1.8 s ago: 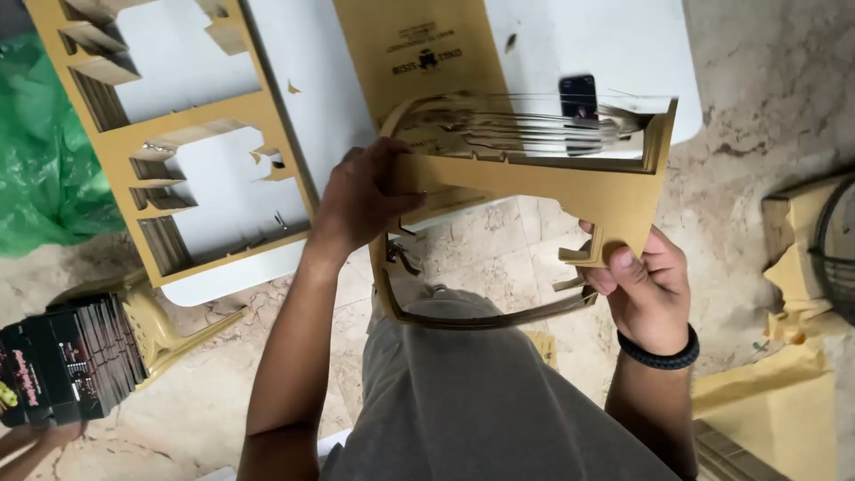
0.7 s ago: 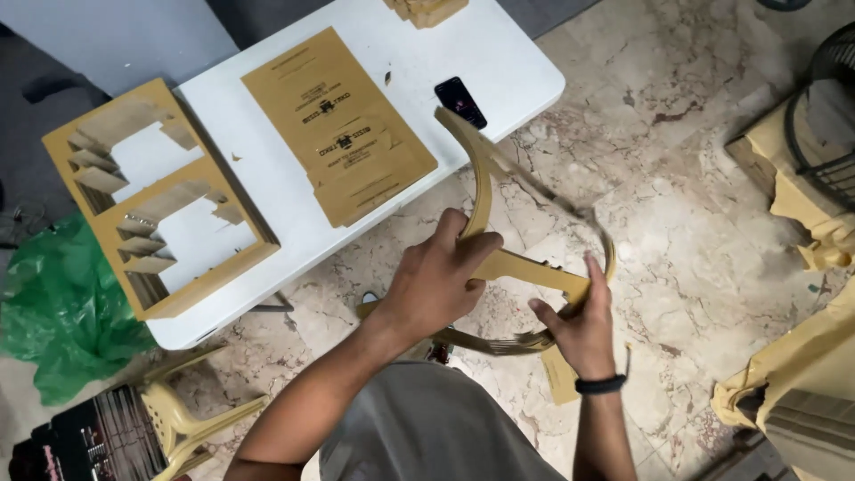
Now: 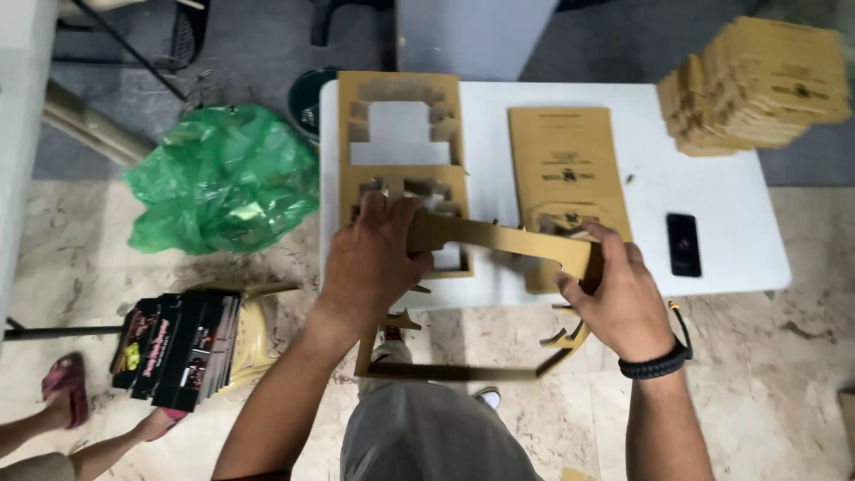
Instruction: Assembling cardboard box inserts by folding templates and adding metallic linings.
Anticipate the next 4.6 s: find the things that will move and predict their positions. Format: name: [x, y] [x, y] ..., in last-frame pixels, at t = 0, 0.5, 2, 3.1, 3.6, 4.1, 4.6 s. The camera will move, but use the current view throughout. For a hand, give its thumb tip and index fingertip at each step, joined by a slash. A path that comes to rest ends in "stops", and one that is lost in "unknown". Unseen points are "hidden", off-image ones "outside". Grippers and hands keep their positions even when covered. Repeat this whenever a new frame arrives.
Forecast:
bunch of die-cut cardboard offcut frames: [488, 240] [406, 195] [403, 187] [403, 176] stops
bunch of printed cardboard box blanks: [568, 230] [568, 230] [568, 230] [568, 230] [577, 252] [611, 248] [682, 188]
left hand: [426, 260]/[415, 208] [329, 218]/[324, 165] [361, 202]/[354, 179] [373, 380]/[367, 386] [525, 281]/[505, 278] [567, 267]/[561, 260] [655, 202]/[643, 185]
right hand: [563, 281]/[587, 221] [492, 221]/[505, 170] [446, 199]/[452, 176] [614, 315]/[620, 307] [602, 290]/[609, 282] [627, 297]/[624, 287] [693, 245]/[682, 231]

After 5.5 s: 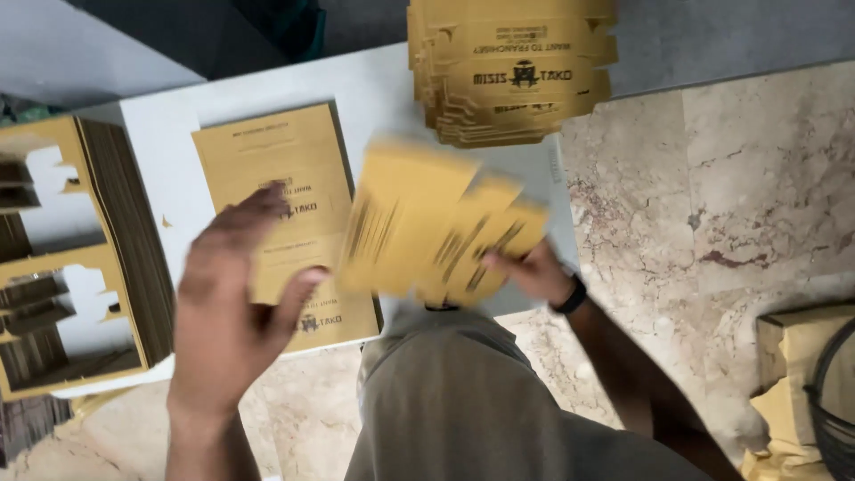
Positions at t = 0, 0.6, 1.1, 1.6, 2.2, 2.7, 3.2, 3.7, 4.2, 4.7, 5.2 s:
bunch of printed cardboard box blanks: [441, 230] [497, 130] hidden hidden hidden hidden hidden hidden hidden hidden hidden
bunch of long printed cardboard sheets with metallic backing: [291, 234] [291, 234] [291, 234] [282, 234] [280, 233] [278, 232] [279, 234] [289, 229] [290, 231] [284, 234] [274, 236]
left hand: [328, 275]/[284, 207] [306, 377]/[291, 358] [269, 345]/[255, 338] [248, 340]/[249, 332] [229, 342]/[220, 330] [236, 342]/[235, 329] [232, 347]/[231, 332] [232, 348]/[234, 330] [238, 348]/[243, 331] [220, 349]/[223, 333] [181, 319]/[185, 302]
right hand: [486, 261]/[482, 244] [546, 83]/[547, 93] [403, 310]/[408, 306] [336, 331]/[364, 307] [346, 327]/[372, 307] [343, 326]/[369, 309] [351, 324]/[373, 309] [365, 319]/[386, 310] [363, 320]/[385, 311] [379, 311]/[384, 310] [363, 298]/[368, 270]

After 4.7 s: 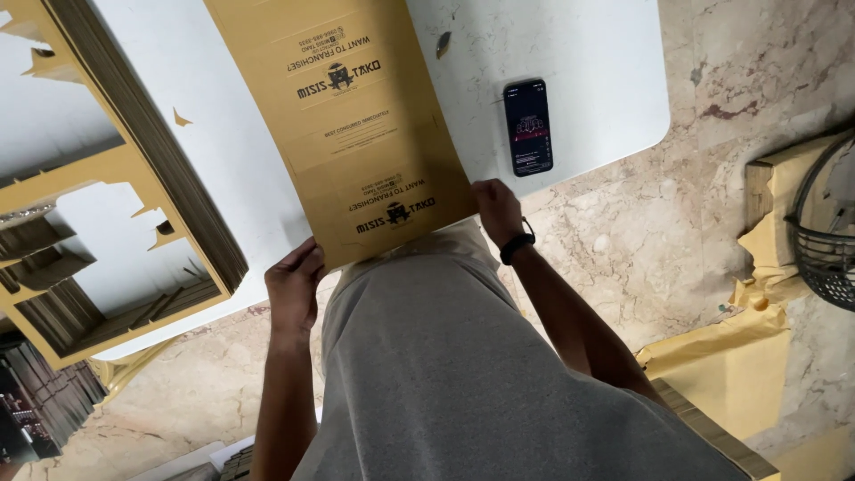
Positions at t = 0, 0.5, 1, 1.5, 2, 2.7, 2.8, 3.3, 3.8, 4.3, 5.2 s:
bunch of long printed cardboard sheets with metallic backing: [350, 110] [347, 110] [335, 87] [361, 110] [357, 113] [357, 119] [360, 116] [351, 98] [352, 108] stops
left hand: [328, 249]/[319, 234] [287, 213]/[278, 197] [261, 158]/[262, 142] [290, 149]/[304, 175] [294, 161]/[289, 181] [269, 167]/[264, 169] [280, 166]/[275, 161] [287, 214]/[257, 181] [353, 270]/[299, 206] [346, 267]/[306, 221] [317, 206]/[319, 221]
right hand: [474, 185]/[473, 187] [462, 169]/[464, 134] [410, 54]/[430, 68] [412, 95]/[431, 101] [425, 113]/[440, 111] [437, 97]/[462, 98] [436, 102]/[454, 87] [479, 140]/[477, 128] [459, 225]/[448, 175] [459, 220]/[446, 175] [292, 188]/[323, 198]

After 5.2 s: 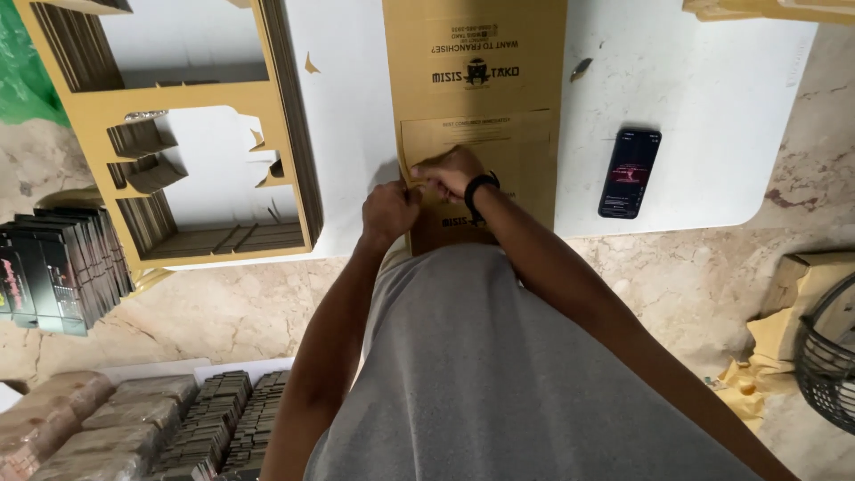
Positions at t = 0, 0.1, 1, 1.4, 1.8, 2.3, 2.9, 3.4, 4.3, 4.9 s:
left hand: [415, 189]/[408, 203] [418, 190]/[410, 202] [419, 183]/[404, 207] [420, 188]/[407, 206] [432, 201]/[423, 208] [431, 194]/[417, 200] [417, 208]/[403, 207] [424, 191]/[409, 194] [494, 197]/[512, 152] [508, 207]/[530, 135]
right hand: [408, 171]/[429, 187] [404, 166]/[425, 185] [415, 196]/[445, 209] [427, 196]/[442, 211] [438, 204]/[452, 214] [432, 208]/[440, 211] [435, 198]/[445, 208] [440, 209]/[445, 213] [547, 207]/[537, 208] [524, 205]/[529, 216]

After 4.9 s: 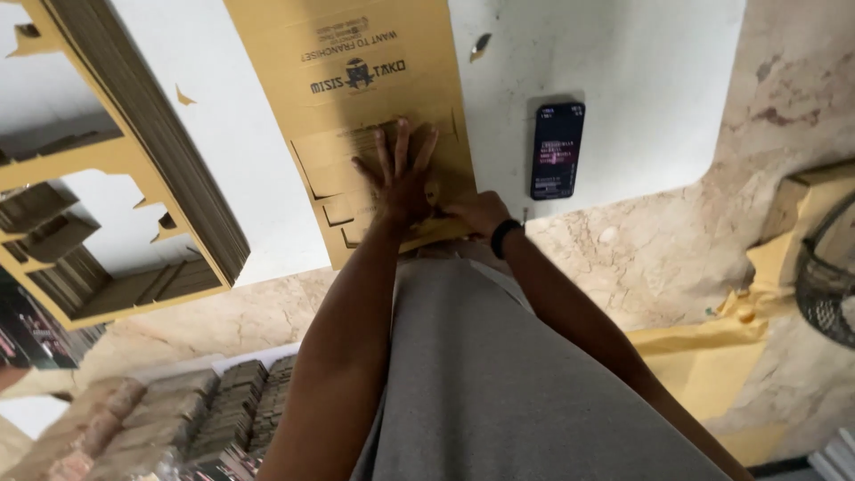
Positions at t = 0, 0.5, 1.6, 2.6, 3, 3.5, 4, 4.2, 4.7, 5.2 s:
bunch of long printed cardboard sheets with metallic backing: [366, 110] [369, 110] [361, 96] [363, 100] [365, 104] [365, 105] [371, 104] [373, 103] [373, 103] [375, 94]
left hand: [429, 206]/[433, 132] [443, 215]/[436, 133] [437, 150]/[375, 89] [443, 182]/[400, 110] [443, 178]/[401, 109] [443, 185]/[401, 108] [341, 209]/[313, 196] [338, 206]/[319, 198] [338, 202]/[333, 211] [345, 199]/[343, 218]
right hand: [440, 207]/[452, 213] [441, 201]/[449, 203] [452, 171]/[465, 189] [438, 168]/[467, 189] [456, 144]/[452, 178] [468, 136]/[465, 151] [453, 161]/[467, 158] [450, 164]/[469, 155] [330, 194]/[354, 211] [344, 217]/[376, 223]

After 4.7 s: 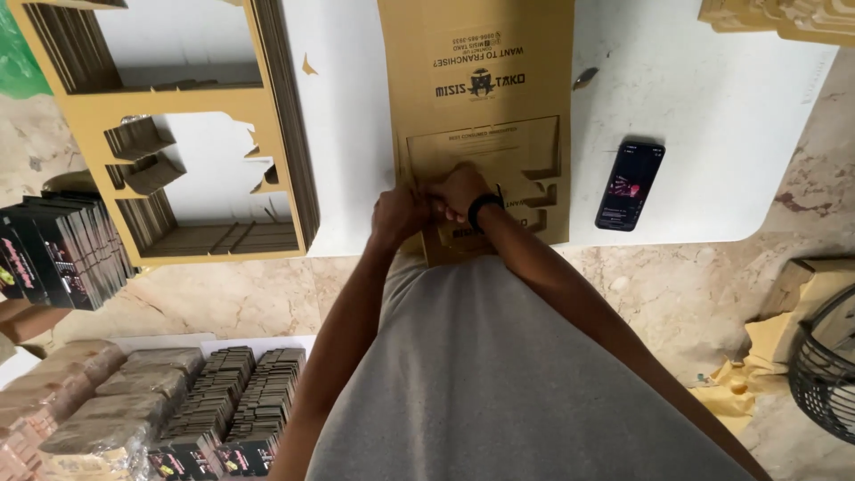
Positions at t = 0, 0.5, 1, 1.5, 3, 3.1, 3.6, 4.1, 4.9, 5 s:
bunch of long printed cardboard sheets with metallic backing: [481, 114] [486, 106] [483, 108] [484, 102] [494, 157] [497, 162] [494, 161] [502, 144] [486, 110] [480, 105]
bunch of printed cardboard box blanks: [488, 180] [490, 172] [485, 167] [484, 163] [499, 192] [507, 195] [499, 211] [371, 372] outside outside
left hand: [423, 197]/[412, 206] [431, 196]/[420, 214] [442, 192]/[432, 207] [438, 165]/[427, 176] [467, 230]/[448, 228] [486, 222]/[463, 223] [474, 229]/[473, 223] [392, 425]/[389, 406] [503, 238]/[524, 212] [508, 242]/[512, 215]
right hand: [420, 188]/[438, 208] [433, 212]/[461, 223] [445, 206]/[454, 211] [454, 197]/[455, 206] [513, 203]/[512, 193] [516, 204]/[517, 195] [522, 200]/[520, 185] [514, 279]/[503, 242] outside outside

